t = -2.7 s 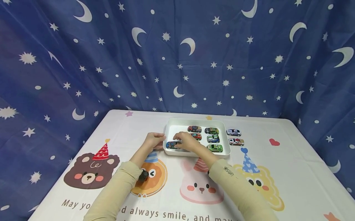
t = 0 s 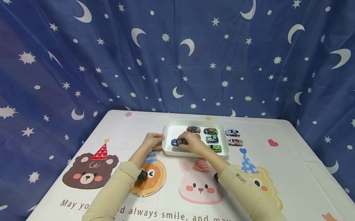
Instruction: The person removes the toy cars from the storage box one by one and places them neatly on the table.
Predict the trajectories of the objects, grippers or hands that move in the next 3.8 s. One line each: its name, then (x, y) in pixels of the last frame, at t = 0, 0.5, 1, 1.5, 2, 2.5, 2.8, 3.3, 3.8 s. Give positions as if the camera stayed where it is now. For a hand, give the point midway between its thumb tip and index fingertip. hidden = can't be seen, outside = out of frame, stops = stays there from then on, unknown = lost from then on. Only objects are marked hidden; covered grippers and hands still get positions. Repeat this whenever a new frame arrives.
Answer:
blue toy car: (179, 142) (184, 144) (192, 146) (201, 149) (212, 149) (221, 148) (226, 148) (234, 147) (239, 148)
right hand: (178, 143) (183, 144) (191, 146) (199, 149) (210, 149) (219, 149) (225, 149) (233, 148) (238, 148)

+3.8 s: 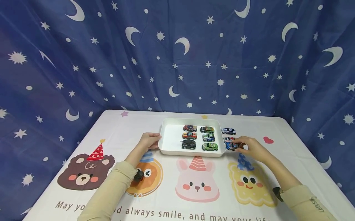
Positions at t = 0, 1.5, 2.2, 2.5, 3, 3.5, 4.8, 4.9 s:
right hand: (233, 146) (231, 150) (231, 148) (230, 145) (228, 142) (223, 138) (210, 129) (208, 128)

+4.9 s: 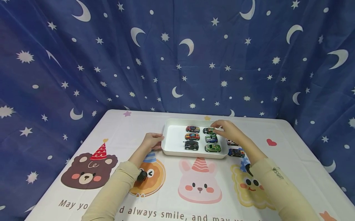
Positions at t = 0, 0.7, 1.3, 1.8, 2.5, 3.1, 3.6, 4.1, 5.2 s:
dark red patterned toy car: (193, 129) (193, 129) (193, 129) (193, 129) (192, 129) (191, 129) (192, 126) (195, 125) (202, 128)
right hand: (211, 129) (205, 125) (198, 125) (192, 126) (194, 130) (194, 130) (193, 127) (196, 127) (203, 129)

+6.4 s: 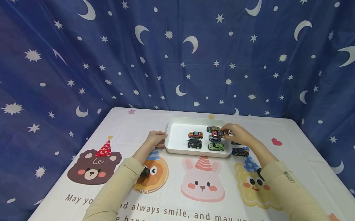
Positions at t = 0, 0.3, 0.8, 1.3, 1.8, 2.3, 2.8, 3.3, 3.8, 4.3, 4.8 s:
dark red patterned toy car: (220, 134) (224, 135) (232, 136) (242, 138) (249, 135) (251, 132) (252, 135) stops
right hand: (221, 134) (225, 135) (233, 136) (243, 137) (251, 135) (254, 132) (255, 134) (254, 134) (253, 133) (253, 130) (248, 127)

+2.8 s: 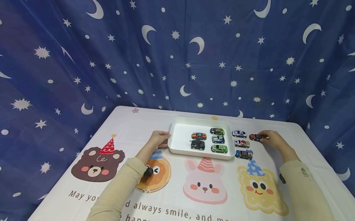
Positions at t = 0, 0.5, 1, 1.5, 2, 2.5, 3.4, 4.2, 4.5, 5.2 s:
right hand: (259, 137) (258, 137) (258, 136) (257, 132) (253, 130) (245, 129) (222, 129) (205, 130) (201, 132) (198, 136)

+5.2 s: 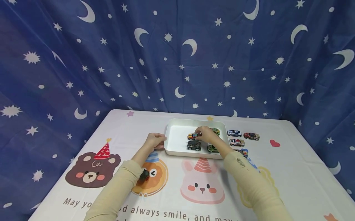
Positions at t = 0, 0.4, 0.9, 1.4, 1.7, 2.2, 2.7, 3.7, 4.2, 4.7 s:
orange toy car: (195, 136) (194, 136) (194, 136) (194, 134) (195, 132) (200, 127) (209, 128) (232, 138) (244, 142) (254, 143)
right hand: (194, 136) (194, 137) (194, 137) (195, 135) (196, 133) (201, 128) (209, 128) (232, 138) (245, 142) (253, 143)

